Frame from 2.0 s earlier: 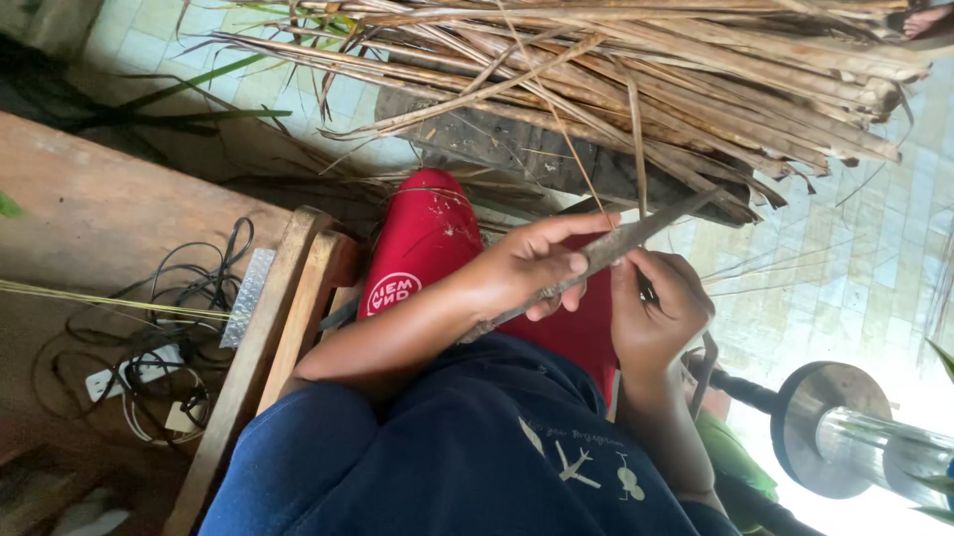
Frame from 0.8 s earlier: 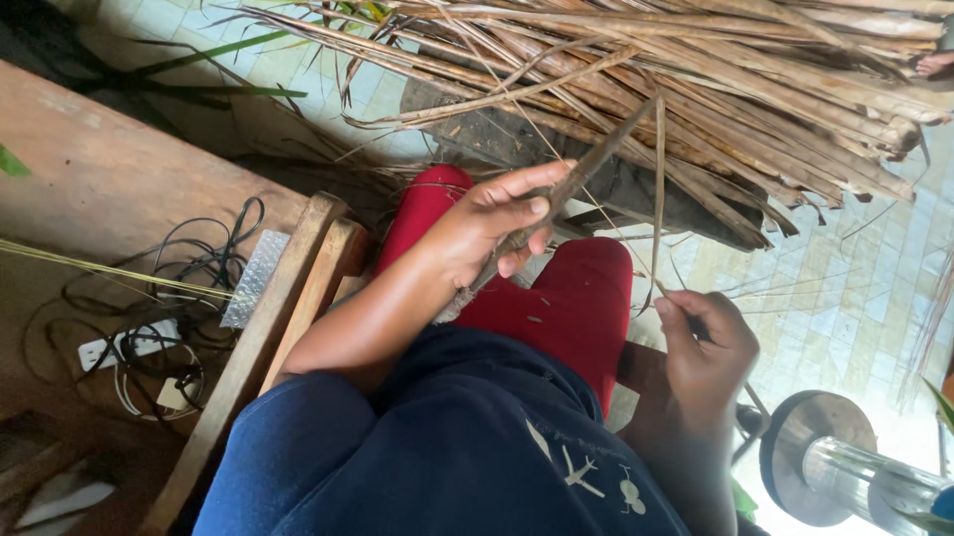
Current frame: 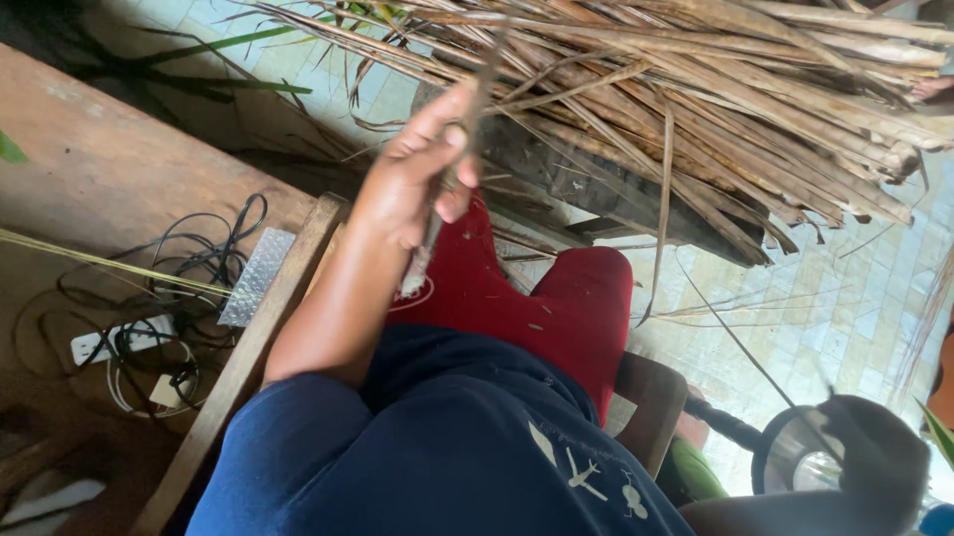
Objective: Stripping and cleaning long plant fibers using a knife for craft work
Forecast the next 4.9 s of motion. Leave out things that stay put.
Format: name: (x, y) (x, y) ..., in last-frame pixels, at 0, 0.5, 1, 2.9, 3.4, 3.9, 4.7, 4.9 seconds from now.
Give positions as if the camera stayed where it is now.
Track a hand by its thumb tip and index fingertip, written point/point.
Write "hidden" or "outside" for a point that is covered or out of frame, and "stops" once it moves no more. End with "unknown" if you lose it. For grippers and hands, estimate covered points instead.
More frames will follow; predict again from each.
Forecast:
long worn metal knife: (459, 152) (595, 292) (587, 294) (521, 198) (504, 180) (454, 151) (611, 293) (607, 289)
thin dried palm leaf midrib: (701, 295) (621, 154) (594, 154) hidden hidden hidden (627, 170) (625, 173)
left hand: (462, 144)/(469, 84) (592, 291)/(630, 251) (591, 289)/(627, 259) (517, 192)/(536, 152) (503, 172)/(520, 134) (457, 128)/(453, 87) (597, 295)/(633, 262) (595, 290)/(630, 264)
right hand: (933, 396)/(939, 389) (637, 304)/(638, 293) (619, 293)/(618, 281) unknown

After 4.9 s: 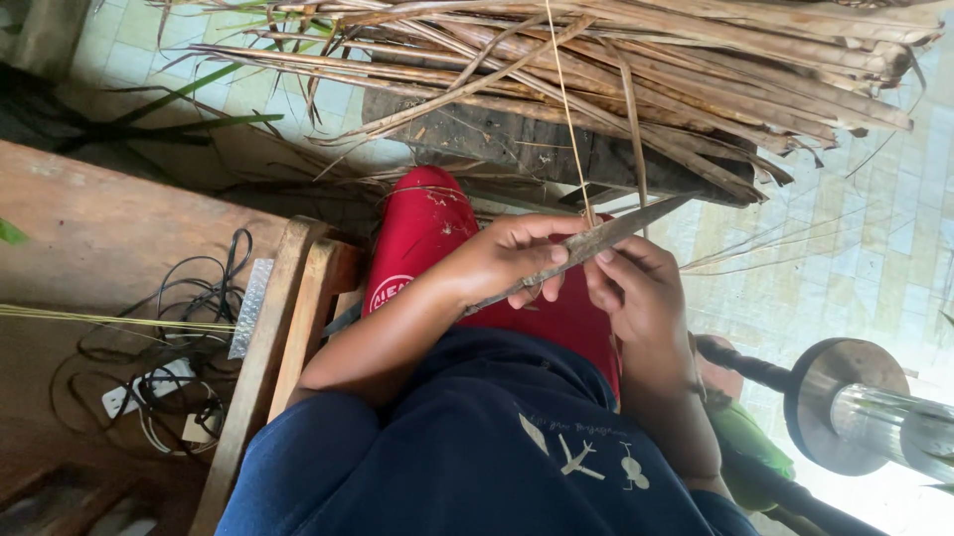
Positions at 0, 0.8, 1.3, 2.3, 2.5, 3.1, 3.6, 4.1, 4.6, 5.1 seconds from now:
long worn metal knife: (575, 250) (571, 254) (567, 253) (542, 241) (550, 263) (564, 262) (569, 285) (564, 259) (544, 239) (549, 237)
thin dried palm leaf midrib: (571, 127) (572, 126) (556, 128) (542, 129) (544, 128) (550, 135) (539, 153) (572, 141) (559, 140) (538, 126)
left hand: (563, 253)/(595, 220) (563, 258)/(592, 221) (557, 256)/(581, 219) (540, 235)/(569, 199) (552, 253)/(585, 214) (555, 269)/(584, 234) (546, 286)/(586, 263) (556, 258)/(583, 227) (543, 237)/(573, 204) (541, 240)/(570, 206)
right hand: (599, 250)/(598, 252) (587, 253)/(585, 225) (590, 250)/(573, 264) (585, 263)/(571, 251) (586, 263)/(575, 254) (581, 245)/(571, 267) (592, 266)/(604, 299) (586, 250)/(583, 264) (578, 250)/(567, 265) (579, 246)/(562, 252)

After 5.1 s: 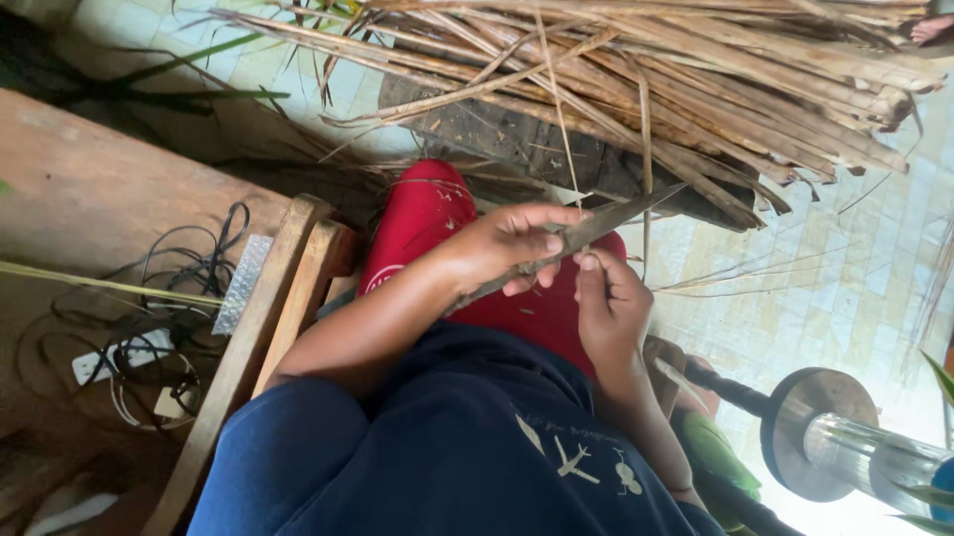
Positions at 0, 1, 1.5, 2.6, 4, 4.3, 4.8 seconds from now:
long worn metal knife: (563, 243) (564, 259) (567, 258) (338, 115) (585, 276) (596, 291) (573, 237)
thin dried palm leaf midrib: (563, 131) (555, 128) (558, 129) (729, 381) (605, 142) (608, 151) (598, 156)
left hand: (555, 245)/(587, 214) (569, 251)/(595, 213) (568, 255)/(596, 221) (338, 87)/(335, 42) (575, 280)/(618, 242) (581, 297)/(626, 261) (560, 242)/(597, 202)
right hand: (592, 255)/(574, 259) (598, 252)/(595, 246) (596, 256)/(592, 249) (825, 318)/(820, 338) (614, 265)/(598, 268) (621, 279)/(606, 271) (604, 276)/(590, 297)

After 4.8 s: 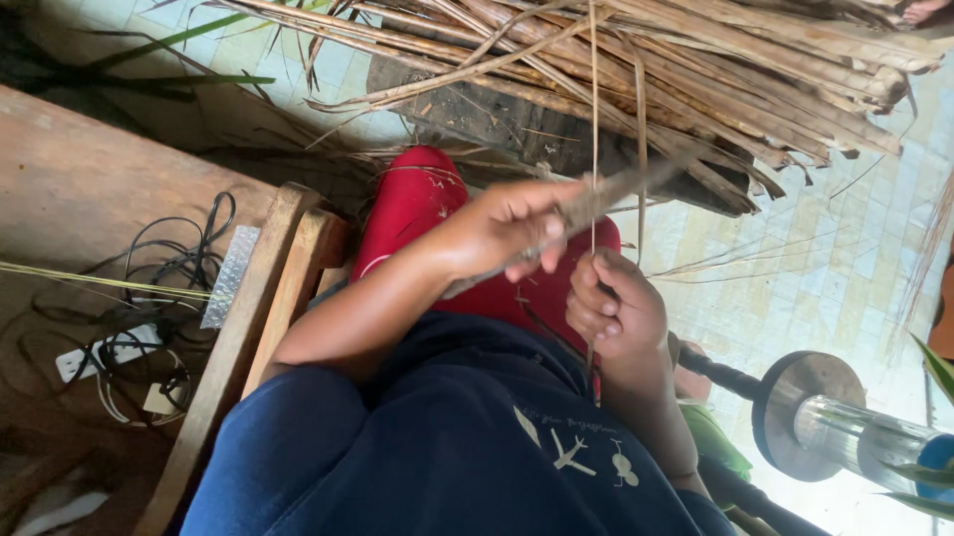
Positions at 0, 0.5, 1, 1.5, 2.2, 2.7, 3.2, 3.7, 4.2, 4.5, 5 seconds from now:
long worn metal knife: (569, 220) (574, 241) (556, 256) (578, 264) (541, 199) (390, 115) (572, 241) (583, 253) (587, 278) (580, 247) (578, 250)
thin dried palm leaf midrib: (595, 137) (585, 132) (569, 126) (580, 117) (536, 125) (881, 261) (651, 133) (613, 127) (582, 139) (589, 132) (582, 137)
left hand: (557, 226)/(594, 184) (563, 247)/(600, 208) (556, 253)/(590, 215) (568, 270)/(606, 228) (537, 202)/(563, 157) (393, 103)/(390, 38) (561, 257)/(589, 191) (575, 257)/(612, 213) (567, 277)/(608, 253) (567, 252)/(596, 214) (566, 253)/(592, 216)
right hand: (601, 260)/(587, 282) (595, 257)/(579, 268) (591, 253)/(581, 256) (608, 254)/(601, 247) (650, 297)/(645, 287) (881, 343)/(862, 330) (633, 245)/(622, 237) (605, 238)/(604, 235) (617, 266)/(603, 263) (600, 248)/(596, 258) (594, 245)/(588, 245)

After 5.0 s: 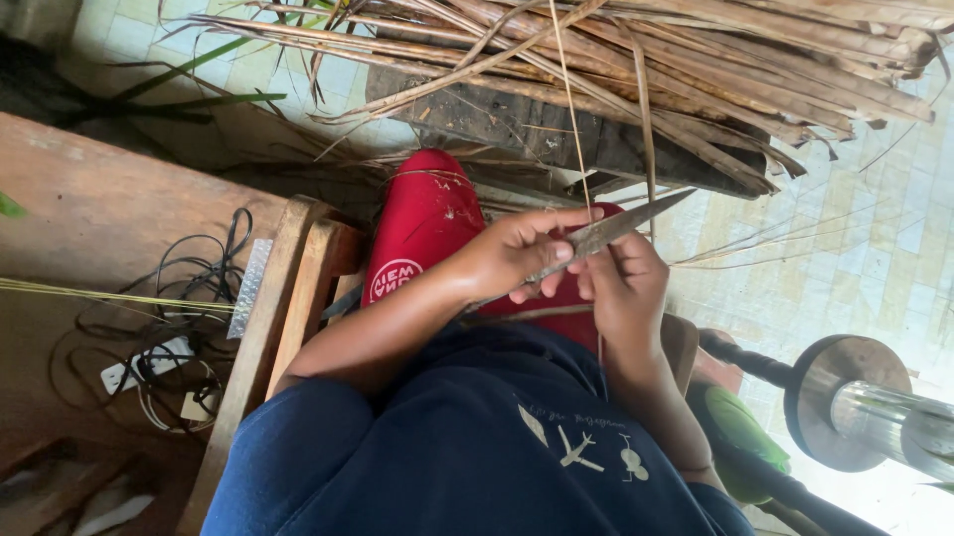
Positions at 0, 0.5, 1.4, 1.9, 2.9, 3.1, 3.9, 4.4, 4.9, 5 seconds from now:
long worn metal knife: (578, 246) (566, 234) (566, 249) (564, 267) (542, 223) (502, 195) (394, 158) (572, 235) (564, 223) (577, 245)
thin dried palm leaf midrib: (575, 131) (543, 131) (556, 127) (551, 133) (523, 126) (505, 125) (550, 121) (582, 119) (572, 123) (574, 120)
left hand: (566, 249)/(591, 210) (562, 235)/(585, 193) (562, 250)/(589, 211) (551, 273)/(590, 236) (539, 217)/(563, 183) (504, 184)/(521, 144) (401, 130)/(387, 65) (559, 235)/(592, 199) (554, 223)/(583, 181) (566, 252)/(597, 212)
right hand: (595, 240)/(588, 240) (593, 240)/(594, 237) (593, 247)/(585, 238) (579, 256)/(569, 245) (598, 242)/(596, 235) (599, 257)/(595, 251) (766, 249)/(773, 232) (596, 247)/(595, 232) (596, 246)/(593, 229) (602, 246)/(593, 239)

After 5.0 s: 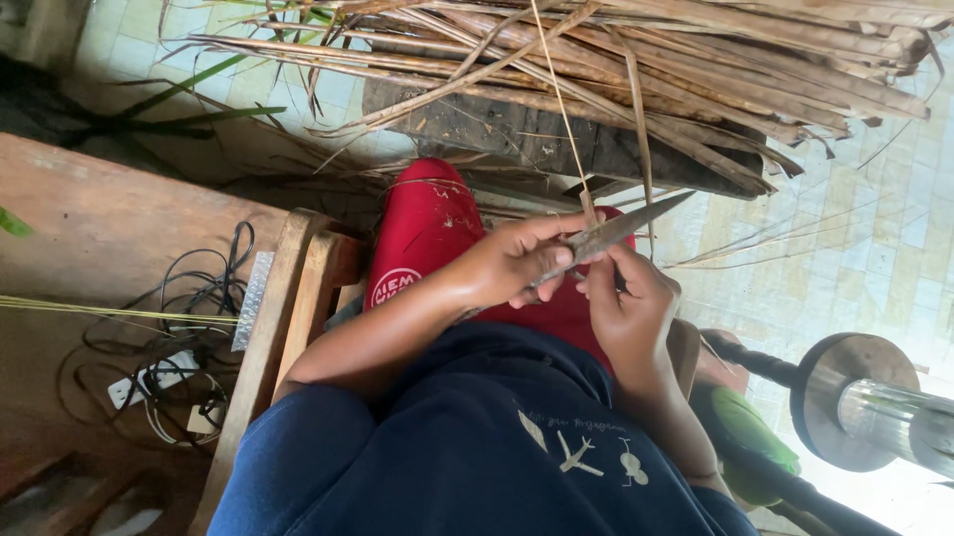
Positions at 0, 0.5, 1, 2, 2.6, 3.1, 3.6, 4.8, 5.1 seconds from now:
long worn metal knife: (575, 250) (549, 215) (580, 264) (564, 224) (542, 203) (434, 143) (456, 171) (592, 279) (583, 286)
thin dried palm leaf midrib: (568, 127) (556, 129) (564, 134) (569, 136) (543, 135) (540, 148) hidden (599, 145) (531, 145)
left hand: (564, 257)/(594, 218) (545, 214)/(568, 171) (564, 269)/(603, 240) (552, 230)/(580, 194) (534, 205)/(557, 168) (431, 139)/(439, 90) (459, 161)/(468, 109) (574, 282)/(618, 252) (564, 288)/(608, 263)
right hand: (600, 251)/(590, 244) (596, 254)/(583, 239) (598, 258)/(590, 276) (589, 253)/(574, 271) (605, 283)/(591, 303) (730, 322)/(719, 323) (772, 273)/(751, 266) (629, 261)/(610, 288) (617, 273)/(603, 301)

